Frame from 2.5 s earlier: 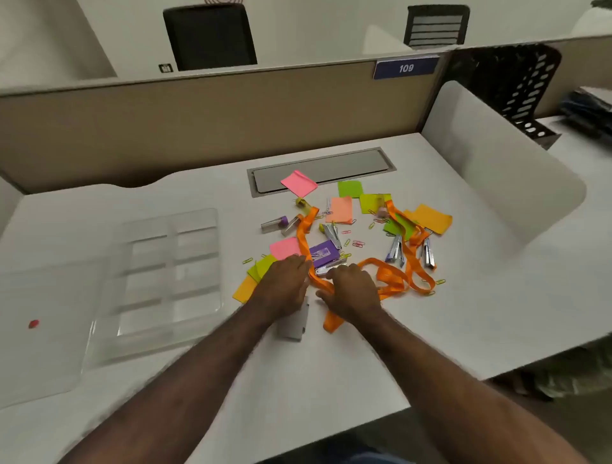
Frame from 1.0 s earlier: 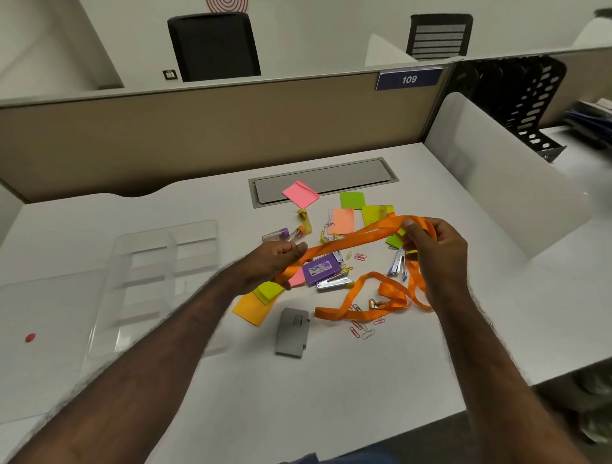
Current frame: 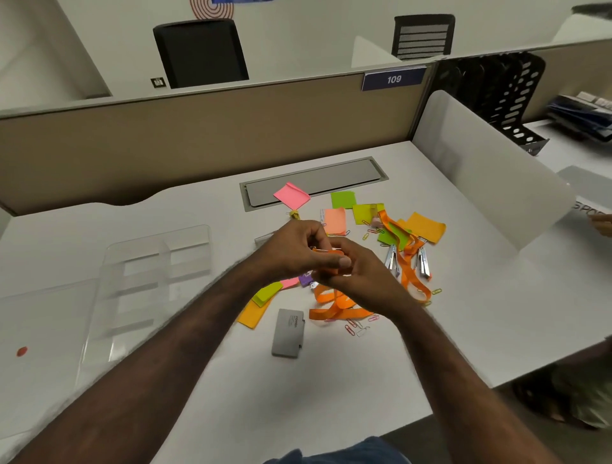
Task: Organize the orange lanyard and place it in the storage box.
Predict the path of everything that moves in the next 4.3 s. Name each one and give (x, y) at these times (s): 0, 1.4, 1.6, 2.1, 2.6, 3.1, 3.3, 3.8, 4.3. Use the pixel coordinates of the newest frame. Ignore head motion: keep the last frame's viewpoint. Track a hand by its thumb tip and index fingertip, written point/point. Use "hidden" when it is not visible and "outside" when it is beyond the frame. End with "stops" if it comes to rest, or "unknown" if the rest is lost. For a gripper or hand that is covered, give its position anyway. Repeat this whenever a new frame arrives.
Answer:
bunch of orange lanyards: (331, 268) (331, 259) (347, 286) (338, 232) (287, 249) (281, 252) (297, 261) (339, 299) (335, 311)
left hand: (344, 253)/(328, 255) (320, 268)/(328, 246) (342, 272)/(345, 264) (280, 217)/(274, 240) (221, 183)/(242, 194) (284, 231)/(300, 217) (296, 241)/(309, 230) (322, 275)/(331, 288) (325, 280)/(333, 283)
right hand: (314, 273)/(315, 249) (336, 257)/(329, 264) (339, 252)/(333, 259) (389, 239)/(382, 247) (374, 277)/(372, 276) (369, 300)/(374, 300) (372, 299)/(373, 298) (357, 264)/(356, 258) (335, 281)/(336, 274)

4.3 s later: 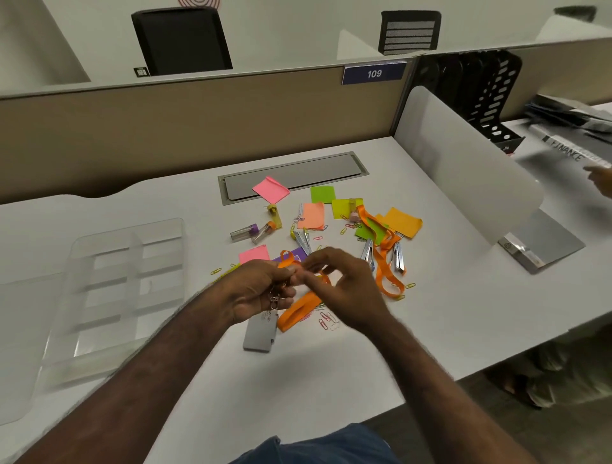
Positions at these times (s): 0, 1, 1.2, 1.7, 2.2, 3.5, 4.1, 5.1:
bunch of orange lanyards: (301, 304) (308, 289) (311, 287) (318, 285) (317, 282) (308, 302) (276, 291) (267, 281)
left hand: (293, 273)/(303, 276) (293, 271)/(305, 271) (293, 272)/(305, 273) (296, 281)/(306, 280) (292, 281)/(303, 279) (289, 243)/(307, 282) (280, 218)/(260, 239) (253, 166)/(222, 180)
right hand: (300, 274)/(303, 267) (385, 271)/(388, 272) (355, 278)/(360, 279) (385, 241)/(388, 252) (388, 235)/(401, 235) (291, 275)/(288, 269) (260, 252)/(255, 228) (255, 213)/(257, 222)

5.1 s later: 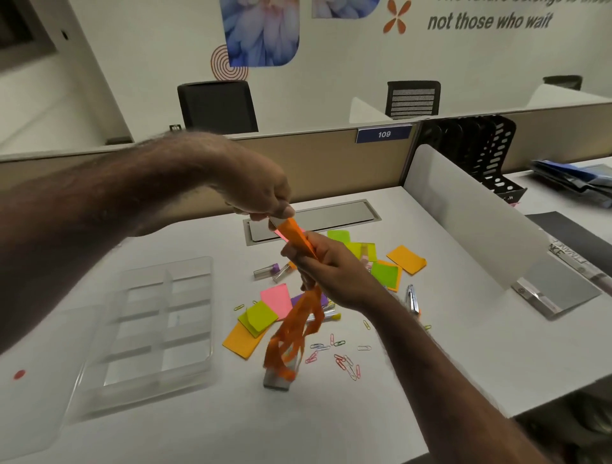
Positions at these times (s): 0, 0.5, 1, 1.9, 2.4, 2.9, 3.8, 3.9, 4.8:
bunch of orange lanyards: (298, 311) (329, 296) (313, 297) (294, 301) (287, 282) (267, 280) (272, 303) (267, 305) (141, 335)
left hand: (291, 214)/(265, 224) (296, 283)/(298, 283) (321, 296)/(316, 273) (316, 283)/(318, 277) (267, 245)/(288, 252) (262, 246)/(264, 247) (269, 285)/(268, 275) (263, 291)/(261, 283) (102, 342)/(104, 332)
right hand: (290, 252)/(290, 260) (295, 267)/(293, 271) (288, 261)/(288, 263) (306, 249)/(309, 242) (298, 264)/(306, 257) (274, 288)/(290, 250) (277, 285)/(255, 290) (266, 292)/(250, 295) (104, 348)/(104, 344)

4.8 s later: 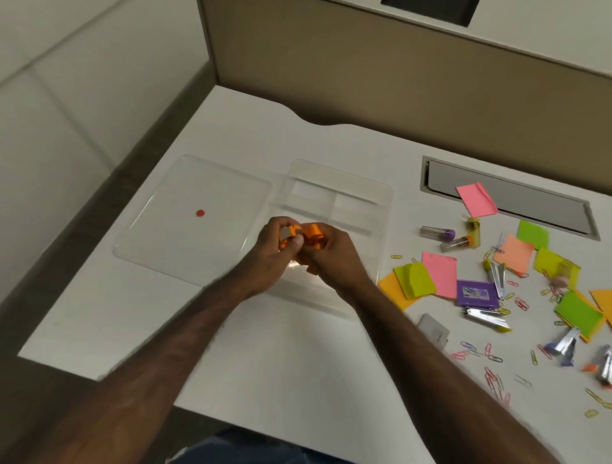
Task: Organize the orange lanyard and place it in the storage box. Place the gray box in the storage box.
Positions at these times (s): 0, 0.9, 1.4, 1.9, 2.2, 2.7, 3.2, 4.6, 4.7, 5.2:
bunch of orange lanyards: (306, 237) (296, 259) (287, 262) (274, 254) stops
small flat gray box: (433, 331) (433, 331) (433, 331) (433, 331) (433, 331) (433, 338) (450, 323) (443, 316) (444, 315) (469, 309)
small flat purple box: (476, 294) (476, 294) (476, 294) (476, 294) (476, 294) (476, 294) (476, 294) (505, 305) (513, 303) (479, 319)
left hand: (297, 238)/(295, 226) (276, 250)/(286, 234) (274, 253)/(280, 258) (320, 256)/(339, 247) (400, 293)/(412, 286) (437, 334)/(426, 311) (453, 317)/(450, 318) (451, 314)/(447, 309) (451, 317)/(446, 310) (467, 308)/(468, 303)
right hand: (297, 244)/(296, 240) (298, 251)/(298, 238) (284, 259)/(289, 261) (362, 274)/(371, 258) (399, 329)/(426, 298) (419, 354)/(444, 311) (470, 327)/(484, 286) (521, 313)/(519, 305) (526, 315)/(525, 305) (490, 332)/(493, 318)

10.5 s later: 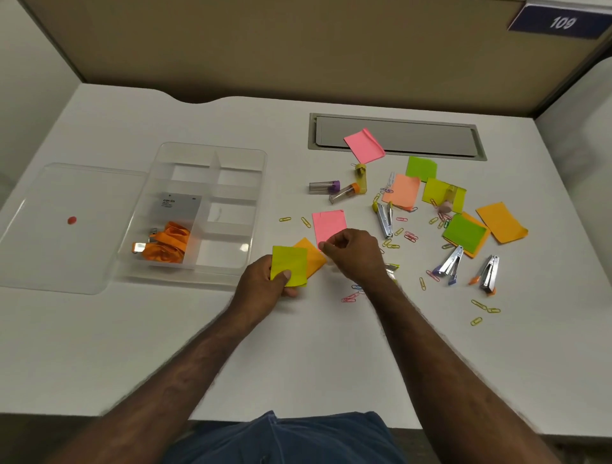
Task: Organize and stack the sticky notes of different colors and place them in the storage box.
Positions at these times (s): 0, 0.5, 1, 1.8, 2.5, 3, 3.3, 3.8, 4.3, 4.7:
yellow-green sticky note: (289, 265) (277, 272) (280, 261) (297, 252) hidden hidden hidden hidden hidden hidden
orange sticky note: (311, 255) (306, 261) (308, 250) (332, 255) (302, 258) (305, 262) (298, 252) (306, 259) (310, 260) (321, 277)
pink sticky note: (329, 226) (329, 226) (329, 226) (329, 226) (330, 229) (335, 269) (335, 269) (336, 278) (363, 270) (352, 293)
left hand: (286, 273)/(287, 266) (273, 287)/(276, 269) (271, 278)/(277, 257) (294, 262)/(299, 249) (294, 264)/(296, 252) (298, 265)/(299, 258) (292, 258)/(293, 253) (301, 263)/(298, 259) (304, 267)/(304, 263) (319, 282)/(327, 273)
right hand: (319, 243)/(329, 247) (307, 271)/(323, 254) (326, 257)/(329, 255) (351, 228)/(337, 221) (330, 232)/(342, 204) (346, 239)/(339, 230) (338, 256)/(343, 237) (336, 272)/(340, 253) (371, 256)/(372, 252) (361, 262)/(359, 257)

